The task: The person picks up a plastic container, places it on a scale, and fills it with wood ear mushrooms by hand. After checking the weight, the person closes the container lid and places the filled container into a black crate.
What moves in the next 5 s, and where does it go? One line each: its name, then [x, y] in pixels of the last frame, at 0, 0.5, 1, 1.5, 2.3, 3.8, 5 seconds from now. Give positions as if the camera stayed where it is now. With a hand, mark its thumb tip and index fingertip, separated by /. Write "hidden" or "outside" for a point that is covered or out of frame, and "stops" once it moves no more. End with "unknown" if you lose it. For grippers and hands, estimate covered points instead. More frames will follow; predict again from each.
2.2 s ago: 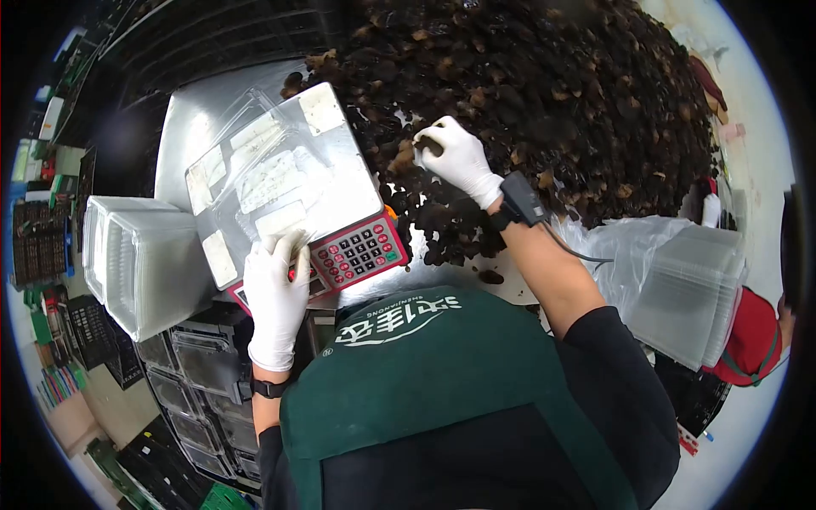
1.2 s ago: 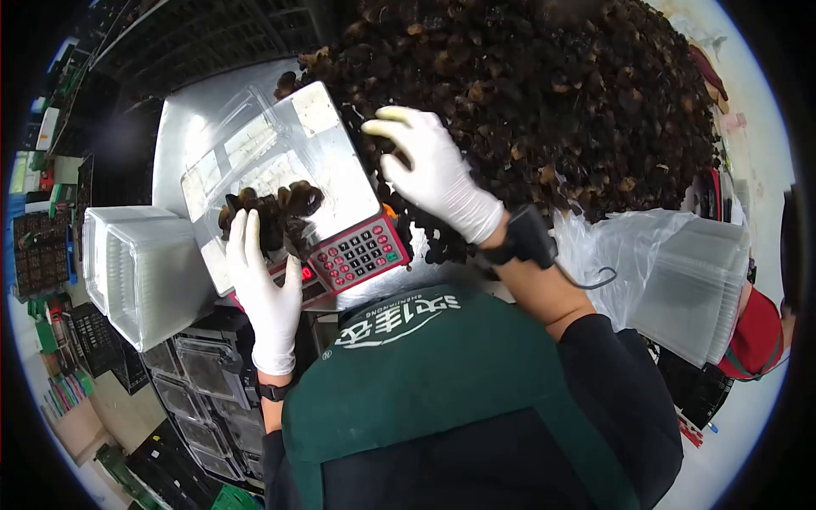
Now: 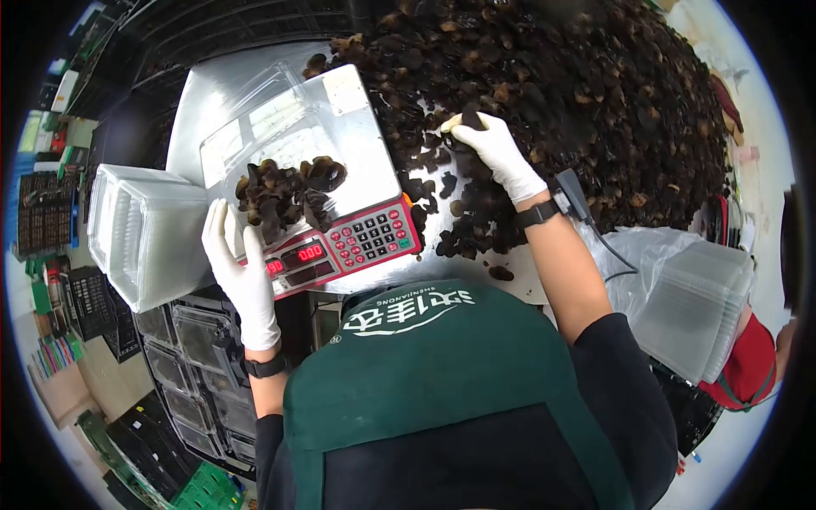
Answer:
clear plastic clamshell container: [283, 168] [283, 168] [284, 152] [304, 138] [291, 145] [277, 171] [277, 171]
handful of wood ear mushrooms: [467, 125] [295, 150] [296, 149] hidden hidden hidden hidden
handful of wood ear mushrooms: hidden hidden hidden hidden [422, 113] [272, 182] hidden
left hand: [247, 231]/[223, 202] [281, 220]/[235, 187] [341, 228]/[329, 186] [298, 177]/[294, 139] [290, 208]/[251, 167] [204, 216]/[170, 188] [223, 199]/[199, 162]
right hand: [453, 131]/[446, 128] [294, 177]/[274, 156] [341, 108]/[319, 100] [423, 134]/[409, 100] [424, 95]/[413, 102] [308, 152]/[284, 133] [317, 77]/[288, 74]

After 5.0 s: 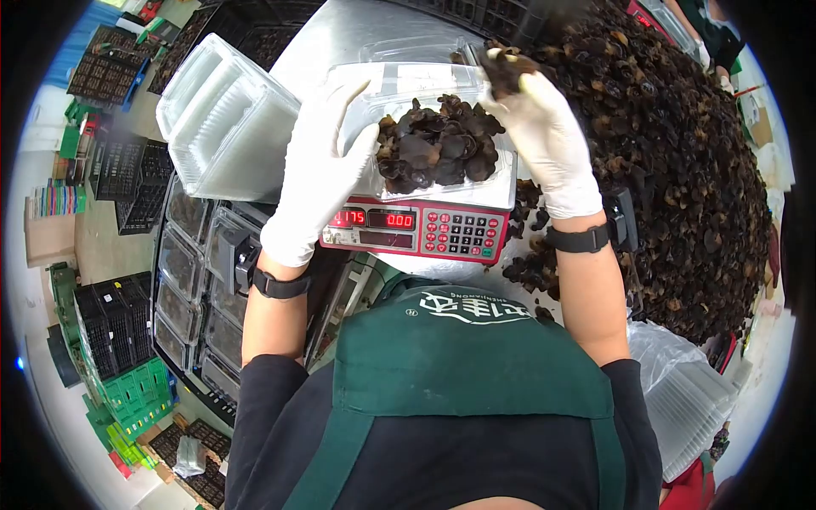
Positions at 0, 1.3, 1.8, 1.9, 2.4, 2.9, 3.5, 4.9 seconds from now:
clear plastic clamshell container: [431, 130] [427, 130] [426, 134] [427, 135] [437, 139] [447, 140] [458, 151] [220, 310]
small clump of wood ear mushrooms: [506, 73] [515, 131] [591, 171] [587, 173] [541, 203] [528, 211] [558, 259] [502, 275]
left hand: [371, 129]/[367, 80] [369, 69]/[347, 45] [370, 60]/[347, 32] [366, 58]/[348, 33] [365, 186]/[383, 153] [387, 181]/[374, 138] [286, 138]/[254, 93] [204, 301]/[183, 288]
right hand: [529, 80]/[498, 59] [493, 132]/[496, 113] [611, 142]/[582, 132] [604, 149]/[575, 134] [527, 166]/[519, 186] [512, 175]/[504, 189] [547, 226]/[527, 229] [462, 252]/[448, 251]

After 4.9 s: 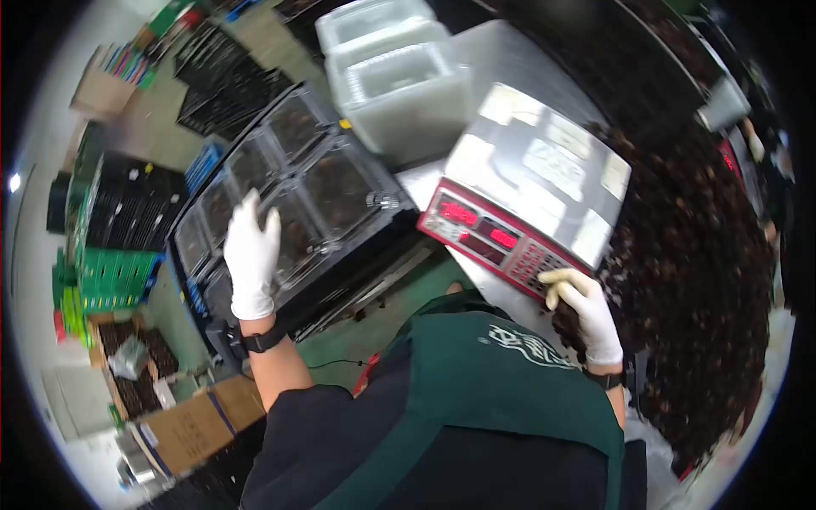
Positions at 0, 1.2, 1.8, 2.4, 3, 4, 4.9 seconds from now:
small clump of wood ear mushrooms: [566, 319] [564, 202] [599, 205] [599, 205] [599, 205] hidden hidden
handful of wood ear mushrooms: hidden hidden [678, 280] [664, 235] [657, 232] [568, 207] [568, 207]
left hand: [279, 218]/[260, 194] [549, 244]/[556, 238] [551, 243]/[560, 236] [550, 248]/[560, 239] [546, 208]/[564, 160] [544, 230]/[569, 176] [549, 223]/[569, 179]
right hand: [557, 285]/[543, 280] [580, 209]/[579, 196] [675, 281]/[689, 274] [668, 237]/[680, 230] [676, 220]/[667, 202] [668, 269]/[683, 262] [569, 442]/[570, 436]

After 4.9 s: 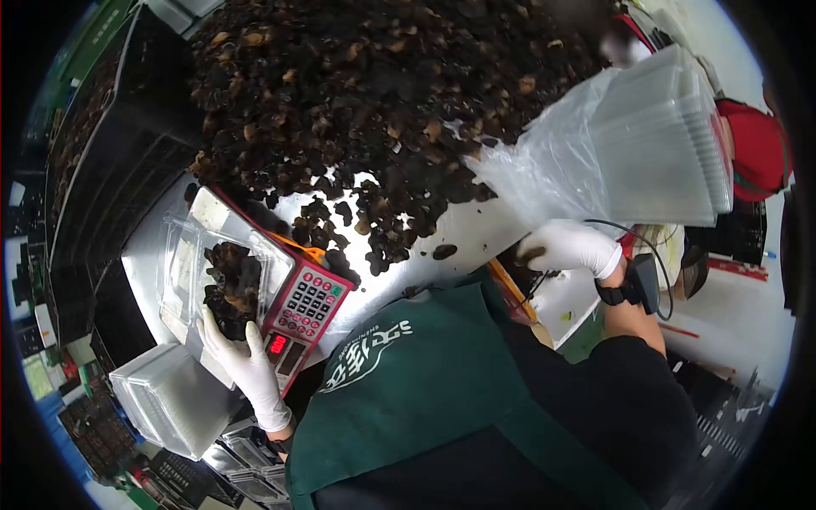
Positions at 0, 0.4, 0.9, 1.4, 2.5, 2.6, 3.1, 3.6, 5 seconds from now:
clear plastic clamshell container: [219, 280] [220, 285] [222, 279] [221, 282] [223, 283] [225, 283] [220, 284] [219, 296] [217, 299]
wood ear mushroom piece: hidden hidden [378, 116] [464, 226] hidden hidden hidden hidden hidden
handful of wood ear mushrooms: hidden hidden hidden hidden [377, 139] [361, 114] [358, 107] [211, 249] [218, 289]
left hand: [247, 324]/[203, 308] [249, 324]/[205, 309] [251, 327]/[206, 312] [250, 326]/[205, 311] [252, 327]/[206, 310] [253, 327]/[205, 310] [246, 336]/[195, 330] [245, 345]/[195, 342] [324, 329]/[321, 318]
right hand: [533, 260]/[527, 252] [445, 175]/[436, 157] [365, 103]/[366, 111] [471, 231]/[466, 225] [364, 143]/[365, 135] [350, 127]/[347, 108] [342, 113]/[337, 111] [201, 259]/[183, 261] [289, 226]/[276, 275]

